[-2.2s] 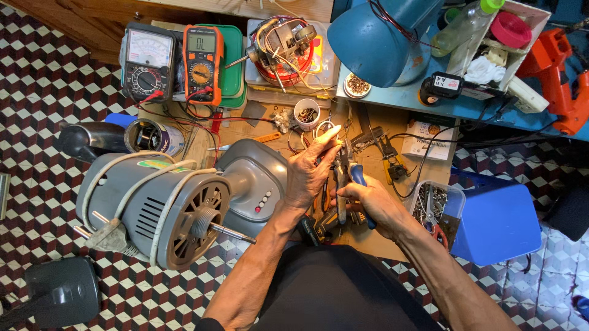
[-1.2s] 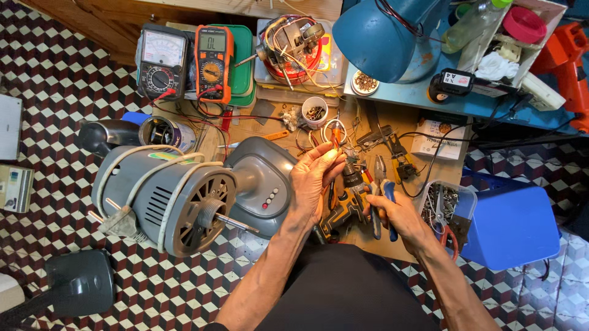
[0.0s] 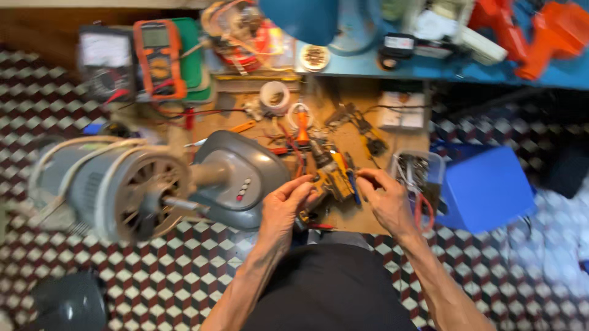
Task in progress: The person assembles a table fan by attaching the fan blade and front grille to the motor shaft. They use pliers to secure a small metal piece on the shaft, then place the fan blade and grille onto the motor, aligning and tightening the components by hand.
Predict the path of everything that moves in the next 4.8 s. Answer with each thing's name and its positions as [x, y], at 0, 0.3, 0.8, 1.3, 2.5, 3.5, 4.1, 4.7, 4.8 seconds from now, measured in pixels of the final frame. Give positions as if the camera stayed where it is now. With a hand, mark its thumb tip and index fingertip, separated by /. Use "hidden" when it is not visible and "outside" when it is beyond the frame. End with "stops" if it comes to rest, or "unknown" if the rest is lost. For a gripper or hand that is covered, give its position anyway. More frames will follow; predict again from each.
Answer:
blue-handled pliers: [354, 184] [354, 184] [354, 184] [354, 184] [354, 184] [354, 184] [362, 164] [270, 155] [256, 158]
small metal pin: [313, 178] [267, 195] [176, 211] [169, 152] hidden hidden hidden hidden hidden
left hand: [305, 184]/[310, 176] [267, 207]/[257, 185] [182, 224]/[133, 198] [174, 187]/[177, 168] [161, 174]/[171, 161] [168, 200]/[172, 181] [175, 192]/[179, 175] [173, 166]/[181, 151] [172, 163]/[180, 149]
right hand: [364, 185]/[363, 177] [282, 197]/[272, 188] [196, 208]/[185, 199] [173, 145]/[170, 143] [216, 140]/[202, 131] [350, 176]/[361, 166] [360, 158]/[358, 160] [277, 176]/[280, 172] [264, 177]/[273, 173]

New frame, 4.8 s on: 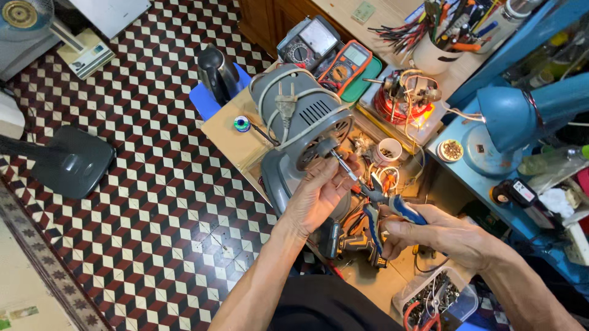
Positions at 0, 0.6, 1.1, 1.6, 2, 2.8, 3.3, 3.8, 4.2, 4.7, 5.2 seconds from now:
blue-handled pliers: [383, 206] [375, 179] [376, 180] [377, 182] [381, 184] [378, 180] stops
left hand: [331, 163]/[341, 159] [333, 164]/[339, 158] [334, 166]/[340, 159] [335, 165]/[341, 155] [337, 165]/[346, 157] [336, 165]/[344, 154] [340, 168]/[347, 156] [343, 169]/[349, 154] stops
right hand: [389, 225]/[381, 225] [381, 191]/[393, 212] [385, 193]/[390, 203] [389, 195]/[396, 202] [384, 200]/[392, 203] [387, 199]/[395, 201] [379, 199]/[392, 200] [385, 198]/[389, 196] [382, 198]/[397, 203] [382, 196]/[395, 198] [381, 196]/[392, 198]

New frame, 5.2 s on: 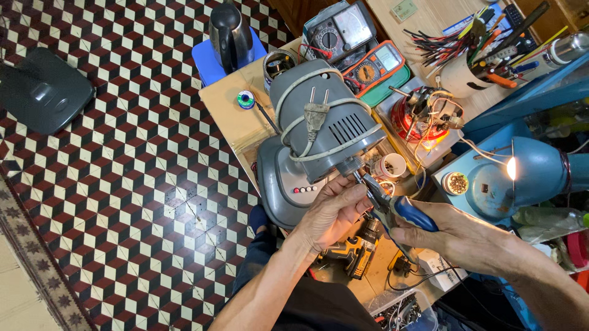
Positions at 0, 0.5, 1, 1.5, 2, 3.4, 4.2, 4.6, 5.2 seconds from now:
blue-handled pliers: [390, 211] [394, 210] [396, 210] [393, 207] [393, 205] [398, 216] [412, 263] [390, 298] [375, 290]
left hand: [359, 189]/[363, 178] [361, 188]/[370, 175] [361, 189]/[367, 175] [361, 185]/[372, 171] [357, 180]/[370, 168] [357, 192]/[359, 176] [330, 181]/[343, 178] [328, 179]/[342, 177] [322, 173]/[330, 182]
right hand: [390, 232]/[397, 232] [393, 234]/[410, 237] [400, 238]/[410, 229] [386, 232]/[397, 224] [387, 231]/[406, 237] [387, 232]/[403, 229] [397, 259]/[392, 251] [376, 279]/[370, 284] [364, 276]/[363, 281]

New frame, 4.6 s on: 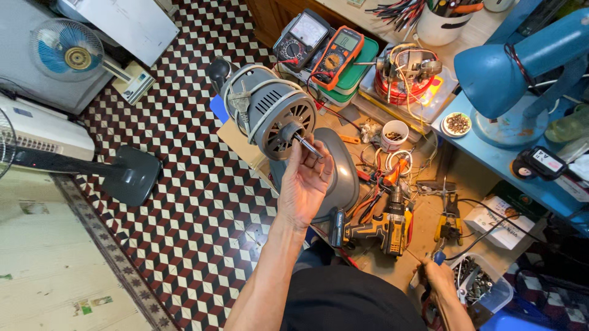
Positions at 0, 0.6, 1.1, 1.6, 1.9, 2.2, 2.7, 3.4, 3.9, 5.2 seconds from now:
blue-handled pliers: [434, 260] [411, 255] [396, 230] [400, 239] [427, 258] [425, 259] [421, 259] [414, 267] stops
left hand: [294, 147]/[308, 141] [285, 143]/[302, 151] [289, 148]/[304, 148] [290, 146]/[307, 145] [290, 146]/[303, 143] [292, 147]/[301, 149] [293, 146]/[301, 144] [295, 164]/[308, 162] [280, 177]/[290, 176] outside
right hand: [415, 245]/[411, 253] [401, 245]/[406, 253] [396, 235]/[388, 232] [396, 233]/[388, 234] [417, 240]/[415, 244] [415, 237]/[413, 243] [410, 244]/[418, 246] [361, 197]/[371, 180] [303, 155]/[310, 144] outside

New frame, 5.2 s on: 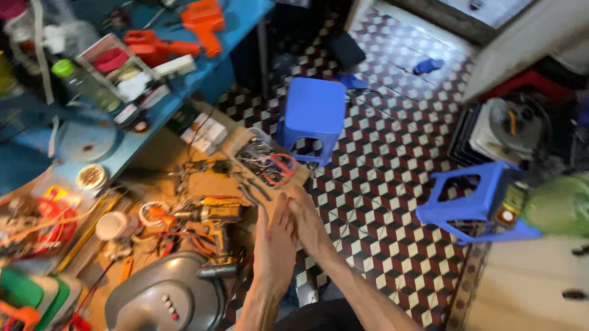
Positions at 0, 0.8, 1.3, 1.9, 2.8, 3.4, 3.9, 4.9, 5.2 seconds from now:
round wire fan grille: [515, 127] [515, 127] [515, 127] [515, 127] [511, 143] [499, 106] [466, 86] [358, 139] [338, 156]
translucent grey fan blade: [512, 127] [512, 127] [512, 127] [512, 127] [511, 138] [505, 97] [472, 77] [372, 140] [351, 163]
orange-handled paintbrush: [512, 121] [512, 121] [512, 121] [512, 121] [507, 133] [498, 97] [459, 89] [372, 173] [353, 192]
round grey fan cap with black logo: [526, 114] [526, 114] [526, 114] [526, 114] [518, 128] [499, 82] [431, 64] [320, 157] [297, 183]
left hand: [261, 209]/[285, 196] [426, 237]/[430, 249] [482, 198]/[471, 203] [469, 151]/[460, 153] [434, 151]/[426, 156] [466, 110]/[441, 115] [457, 116]/[442, 107] [401, 185]/[378, 180] [385, 202]/[361, 197]
right hand: [295, 200]/[284, 187] [497, 282]/[468, 279] [535, 258]/[516, 260] [526, 155]/[504, 160] [502, 154]/[497, 156] [516, 127]/[509, 125] [518, 107]/[504, 101] [403, 162]/[384, 157] [336, 184]/[308, 173]

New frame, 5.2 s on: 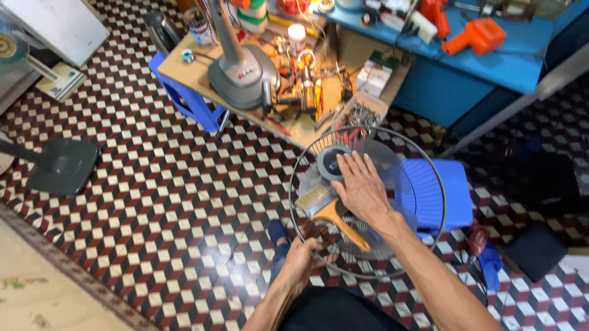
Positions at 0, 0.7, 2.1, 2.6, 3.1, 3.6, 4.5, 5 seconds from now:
round wire fan grille: [367, 201] [313, 127] [309, 60] [309, 60] [309, 60] [309, 60] [317, 83] [303, 80]
translucent grey fan blade: [355, 196] [299, 107] [304, 8] [304, 8] [304, 8] [304, 8] [315, 42] [304, 40]
orange-handled paintbrush: [329, 213] [292, 127] hidden hidden hidden [296, 53] [311, 83] [294, 81]
round grey fan cap with black logo: [334, 163] [289, 87] [294, 52] [293, 73] [293, 74] [297, 72] [388, 133] [368, 117]
left hand: [321, 247]/[326, 227] [265, 156]/[271, 143] [280, 29]/[308, 38] [287, 51]/[306, 52] [287, 52]/[310, 52] [287, 54]/[307, 52] [283, 80]/[268, 75] [262, 84]/[265, 85]
right hand: [331, 182]/[338, 150] [283, 107]/[297, 68] [280, 61]/[306, 28] [295, 25]/[316, 25] [294, 34]/[317, 24] [332, 45]/[341, 35] [398, 112]/[402, 114] [379, 98]/[382, 95]

